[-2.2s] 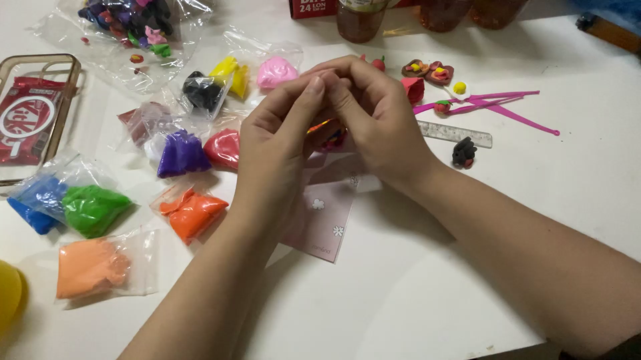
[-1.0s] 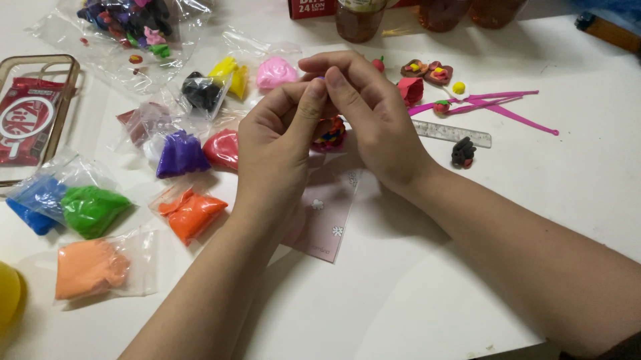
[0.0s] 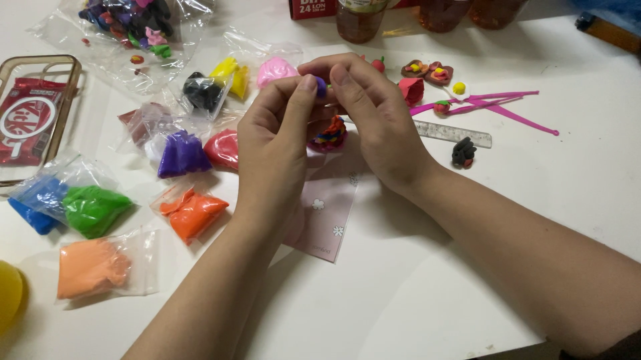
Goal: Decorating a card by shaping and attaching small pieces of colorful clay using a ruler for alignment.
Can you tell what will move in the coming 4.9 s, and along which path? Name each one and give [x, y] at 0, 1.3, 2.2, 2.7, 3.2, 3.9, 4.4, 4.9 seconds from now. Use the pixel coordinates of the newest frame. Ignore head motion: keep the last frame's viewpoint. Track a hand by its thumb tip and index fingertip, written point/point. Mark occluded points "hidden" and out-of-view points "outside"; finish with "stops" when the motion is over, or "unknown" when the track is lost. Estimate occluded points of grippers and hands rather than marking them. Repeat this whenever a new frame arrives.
small purple clay piece: [319, 86] [318, 78] [346, 65] [325, 71] [304, 76] hidden hidden hidden
left hand: [308, 82]/[321, 87] [320, 89]/[330, 85] [308, 77]/[354, 88] [313, 82]/[337, 86] [309, 86]/[319, 110] [317, 89]/[314, 118] [321, 94]/[328, 139] [356, 121]/[346, 133]
right hand: [335, 71]/[303, 79] [330, 75]/[303, 67] [343, 69]/[327, 93] [332, 87]/[295, 65] [331, 97]/[297, 53] [327, 88]/[291, 72] [320, 91]/[280, 83] [314, 100]/[285, 73]

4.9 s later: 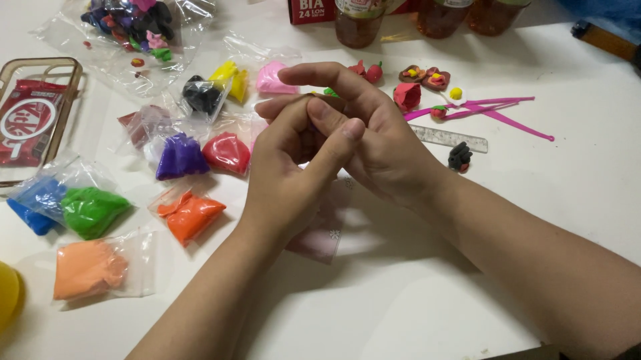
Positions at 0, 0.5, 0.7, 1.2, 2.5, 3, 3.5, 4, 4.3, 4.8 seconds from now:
small purple clay piece: hidden [314, 116] [319, 112] [331, 101] hidden [318, 92] [328, 81] [339, 71] [318, 76] [313, 78]
left hand: [353, 126]/[343, 138] [337, 113]/[327, 149] [325, 101]/[330, 147] [337, 112]/[337, 145] [299, 94]/[334, 153] [279, 87]/[342, 133] [300, 88]/[333, 133] [310, 88]/[327, 121] [265, 80]/[324, 102] [275, 83]/[290, 126]
right hand: [312, 105]/[283, 78] [313, 105]/[269, 89] [329, 87]/[266, 88] [315, 112]/[283, 100] [321, 98]/[307, 94] [318, 97]/[311, 85] [331, 87]/[324, 98] [350, 68]/[330, 69] [374, 78]/[312, 72] [305, 124]/[281, 82]

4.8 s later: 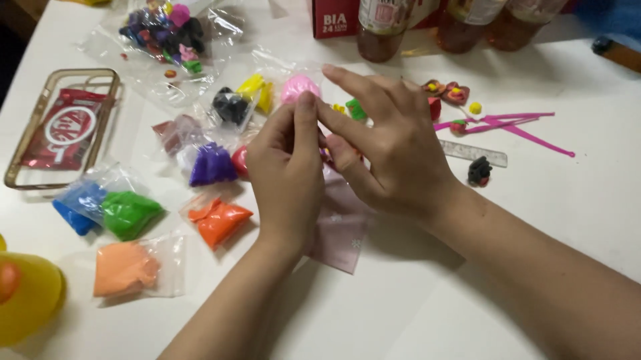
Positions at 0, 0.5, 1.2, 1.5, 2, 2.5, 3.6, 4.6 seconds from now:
small purple clay piece: [342, 96] [338, 98] [354, 102] [361, 104] [340, 104] [290, 85] [340, 115] hidden
multicolored layered clay flower: [329, 156] [329, 156] [329, 156] [329, 156] [329, 156] [329, 156] [509, 60] hidden
left hand: [306, 100]/[317, 140] [341, 107]/[347, 123] [341, 106]/[349, 151] [361, 115]/[362, 150] [339, 112]/[352, 117] [290, 93]/[297, 99] [331, 110]/[333, 140] [373, 133]/[373, 134]
right hand: [332, 139]/[310, 99] [391, 81]/[343, 68] [356, 111]/[348, 113] [366, 95]/[357, 116] [345, 113]/[324, 85] [341, 111]/[326, 96] [487, 78]/[508, 36] [456, 130]/[456, 119]

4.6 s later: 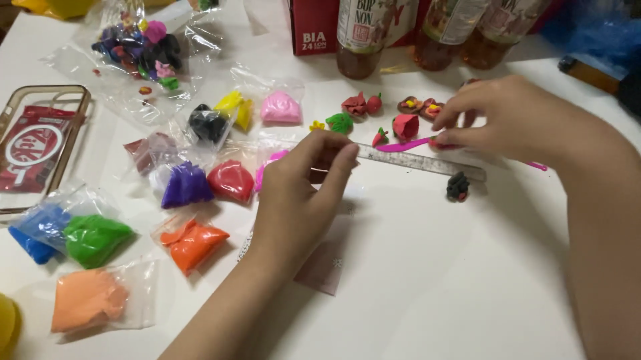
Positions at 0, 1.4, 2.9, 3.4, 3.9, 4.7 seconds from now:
pink floral card: [322, 248] [322, 248] [322, 248] [322, 248] [322, 248] [311, 241]
small pink and green clay fruit: [437, 143] [439, 150] hidden hidden [415, 156] [415, 156]
large clear bag of clay figures: [140, 53] [140, 53] [180, 56] [160, 50] [139, 108] [139, 108]
left hand: [352, 153]/[352, 154] [365, 174]/[362, 186] [339, 158]/[341, 140] [341, 141]/[337, 149] [300, 110]/[303, 100] [295, 114]/[314, 141]
right hand: [435, 147]/[435, 135] [443, 165]/[453, 156] outside outside [268, 149]/[237, 112] [341, 261]/[310, 232]

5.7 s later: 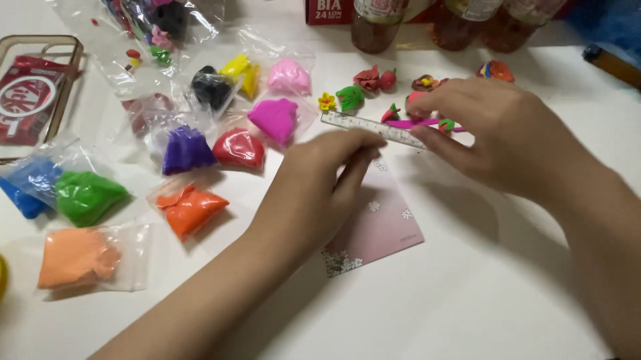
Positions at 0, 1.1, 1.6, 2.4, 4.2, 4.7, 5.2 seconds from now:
clear plastic ruler: [391, 134] [391, 131] [405, 124] [404, 167] [418, 211] [413, 212] [405, 160]
right hand: [418, 134]/[413, 109] [427, 136]/[410, 120] [447, 113]/[416, 96] [465, 116]/[423, 121] [488, 128]/[448, 132] [484, 129]/[444, 135] [441, 117]/[414, 109]

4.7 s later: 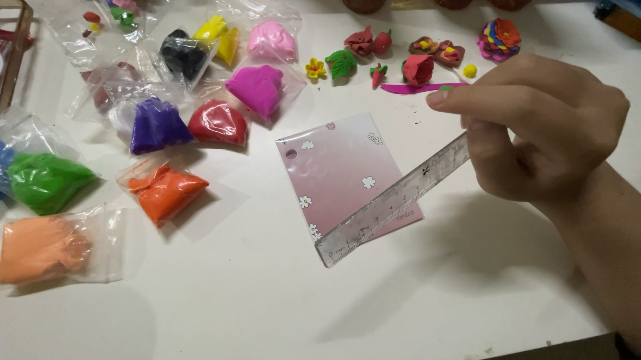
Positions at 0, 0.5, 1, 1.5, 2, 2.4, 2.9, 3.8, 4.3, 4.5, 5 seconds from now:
small purple clay piece: hidden hidden [351, 222] [354, 210] [356, 200] [353, 204] [356, 196] [352, 195] [350, 204] stops
clear plastic ruler: [411, 187] [397, 129] [417, 133] [483, 96] [415, 155] [415, 176] [408, 187] [401, 187] [395, 201] stops
right hand: [488, 92]/[443, 102] [439, 81]/[409, 73] [429, 93]/[396, 117] [502, 110]/[487, 141] [437, 155]/[417, 130] [433, 187]/[406, 156] [422, 197]/[400, 167] [414, 199]/[392, 172] [408, 213]/[384, 191] [409, 213]/[384, 185] [407, 211]/[382, 182]

